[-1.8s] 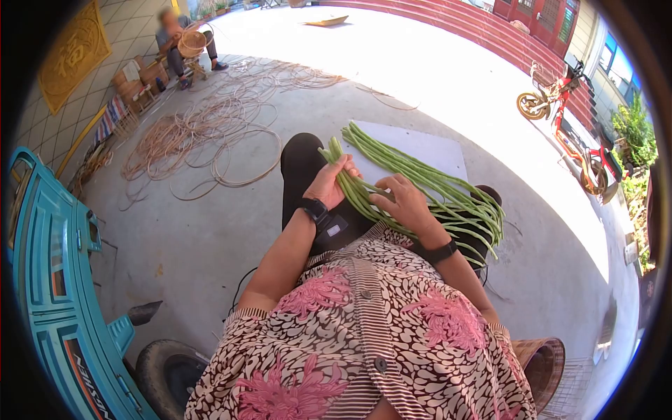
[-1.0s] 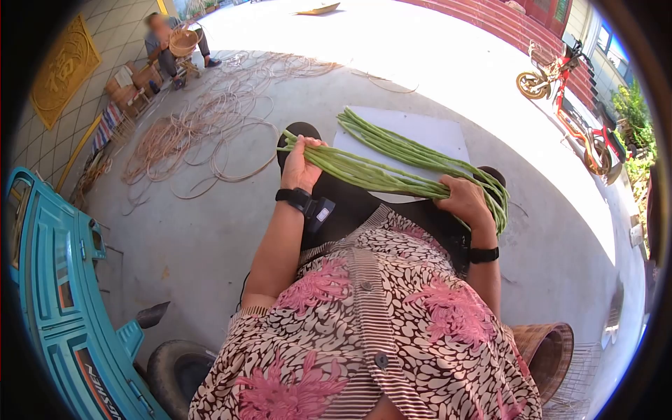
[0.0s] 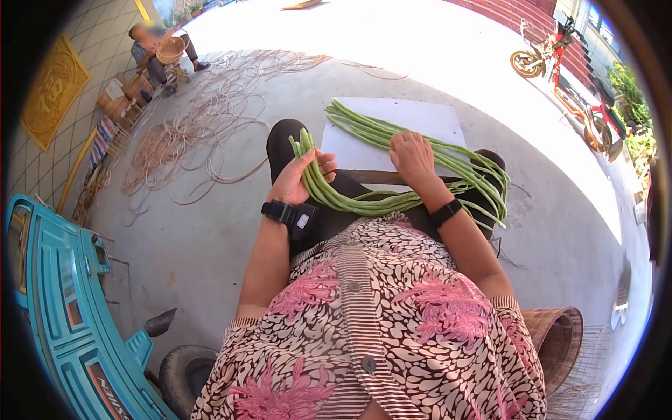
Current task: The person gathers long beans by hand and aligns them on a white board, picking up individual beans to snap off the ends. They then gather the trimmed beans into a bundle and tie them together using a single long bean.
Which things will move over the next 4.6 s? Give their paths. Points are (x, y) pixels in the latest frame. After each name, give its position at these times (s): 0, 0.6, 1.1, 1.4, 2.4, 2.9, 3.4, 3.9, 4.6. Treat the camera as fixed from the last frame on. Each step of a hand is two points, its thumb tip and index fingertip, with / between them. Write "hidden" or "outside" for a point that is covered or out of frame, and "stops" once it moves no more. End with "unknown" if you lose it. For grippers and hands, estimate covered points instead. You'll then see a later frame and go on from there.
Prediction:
bunch of long green beans: (362, 207) (368, 203) (360, 199) (357, 199) (369, 198) (374, 199) (371, 199) (367, 198) (374, 200)
left hand: (309, 151)/(319, 153) (315, 145)/(320, 150) (312, 144)/(326, 143) (312, 145)/(320, 142) (314, 146)/(319, 146) (328, 137)/(336, 139) (323, 142)/(335, 137) (318, 139)/(328, 135) (324, 140)/(331, 141)
right hand: (393, 153)/(396, 146) (389, 154)/(393, 148) (364, 183)/(366, 176) (365, 187)/(367, 182) (389, 144)/(393, 139) (383, 145)/(389, 144) (365, 159)/(368, 155) (371, 183)/(371, 175) (393, 134)/(399, 126)

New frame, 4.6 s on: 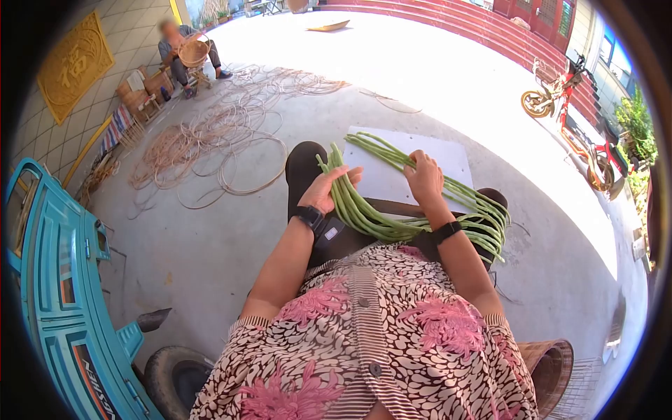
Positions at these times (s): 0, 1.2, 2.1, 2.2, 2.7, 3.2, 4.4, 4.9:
bunch of long green beans: (383, 227) (380, 224) (385, 224) (387, 224) (382, 225) (382, 224) (381, 222) (381, 193)
left hand: (343, 166)/(349, 168) (340, 165)/(345, 163) (343, 165)/(350, 171) (343, 166)/(351, 171) (345, 166)/(350, 167) (340, 167)/(345, 164) (340, 170)/(347, 159) (365, 154)/(368, 136)
right hand: (406, 167)/(412, 160) (390, 216)/(394, 213) (409, 179)/(414, 167) (408, 180)/(413, 170) (393, 178)/(396, 175) (390, 193)/(392, 190) (377, 204)/(377, 206) (379, 220)/(374, 192)

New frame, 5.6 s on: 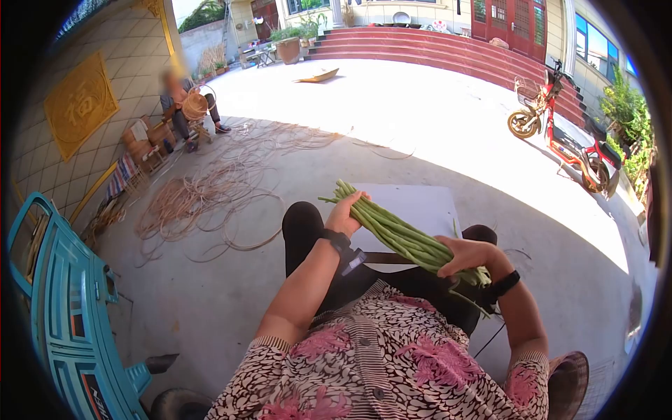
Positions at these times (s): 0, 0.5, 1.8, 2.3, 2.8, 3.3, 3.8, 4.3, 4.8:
left hand: (357, 190)/(359, 191) (342, 197)/(348, 199) (337, 213)/(343, 212) (313, 214)/(322, 209) (326, 217)/(334, 215) (332, 219)/(338, 220) stops
right hand: (439, 278)/(426, 251) (495, 243)/(495, 225) (382, 255)/(383, 246) (382, 260)/(387, 256) (400, 236)/(402, 230) (369, 237)/(371, 230) (372, 235)/(378, 228) (369, 240)/(374, 233) (379, 222)/(384, 219)

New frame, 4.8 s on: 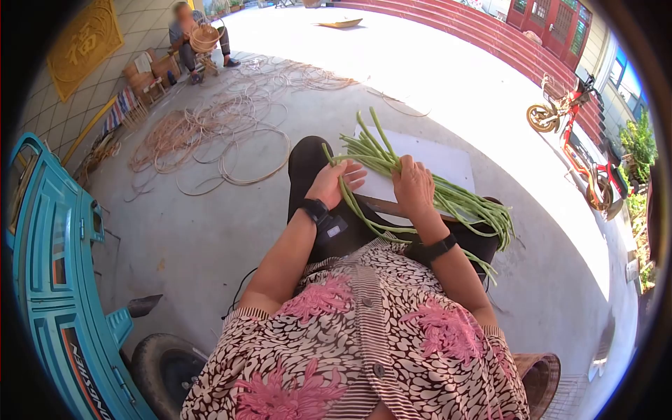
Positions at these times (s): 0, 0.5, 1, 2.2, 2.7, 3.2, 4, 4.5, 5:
bunch of long green beans: (425, 187) (373, 221) (375, 220) (377, 212) (403, 173) (410, 194) (410, 218) (401, 225) (394, 219)
left hand: (343, 161)/(351, 162) (342, 160)/(353, 158) (352, 159)/(358, 159) (354, 151)/(366, 151) (329, 110)/(335, 113) (340, 154)/(347, 157) (351, 160)/(357, 163) (352, 163)/(357, 167) (356, 160)/(364, 160)
right hand: (396, 171)/(401, 169) (374, 196)/(381, 196) (383, 176)/(386, 177) (370, 193)/(376, 179) (423, 201)/(427, 189) (463, 206)/(467, 199) (496, 236)/(502, 218) (423, 202)/(426, 200) (377, 165)/(380, 167)

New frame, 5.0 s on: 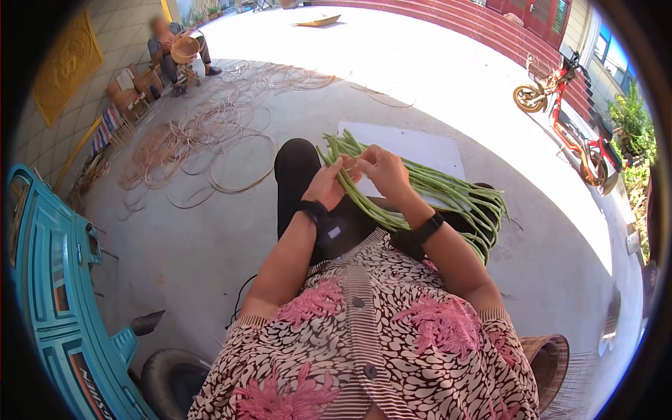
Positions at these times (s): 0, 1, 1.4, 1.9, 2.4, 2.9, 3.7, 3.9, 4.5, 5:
bunch of long green beans: (383, 215) (382, 212) (380, 212) (378, 211) (369, 196) (386, 202) (399, 214) (395, 214) (389, 213) (386, 212)
right hand: (361, 162)/(365, 164) (383, 187)/(389, 177) (370, 180)/(378, 178) (376, 182)/(380, 181) (360, 204)/(368, 186) (394, 221)/(395, 211) (457, 189)/(459, 190) (420, 183)/(423, 171) (397, 167)/(405, 164) (384, 186)/(391, 184)

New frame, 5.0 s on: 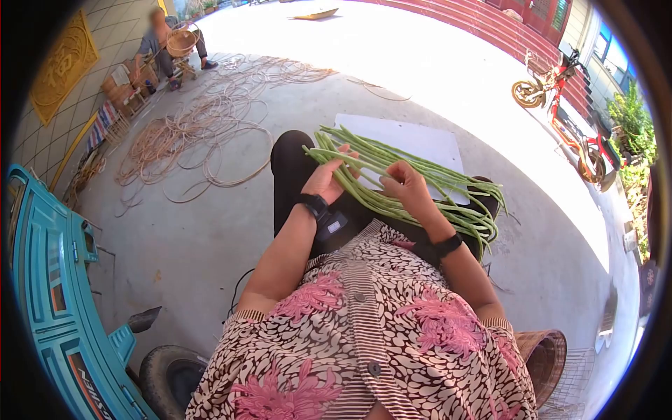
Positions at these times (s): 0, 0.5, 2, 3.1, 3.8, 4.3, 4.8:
right hand: (382, 179)/(389, 177) (380, 187)/(384, 182) (378, 180)/(381, 179) (373, 159)/(377, 156) (389, 164)/(393, 154) (377, 178)/(382, 173) (377, 181)/(381, 177)

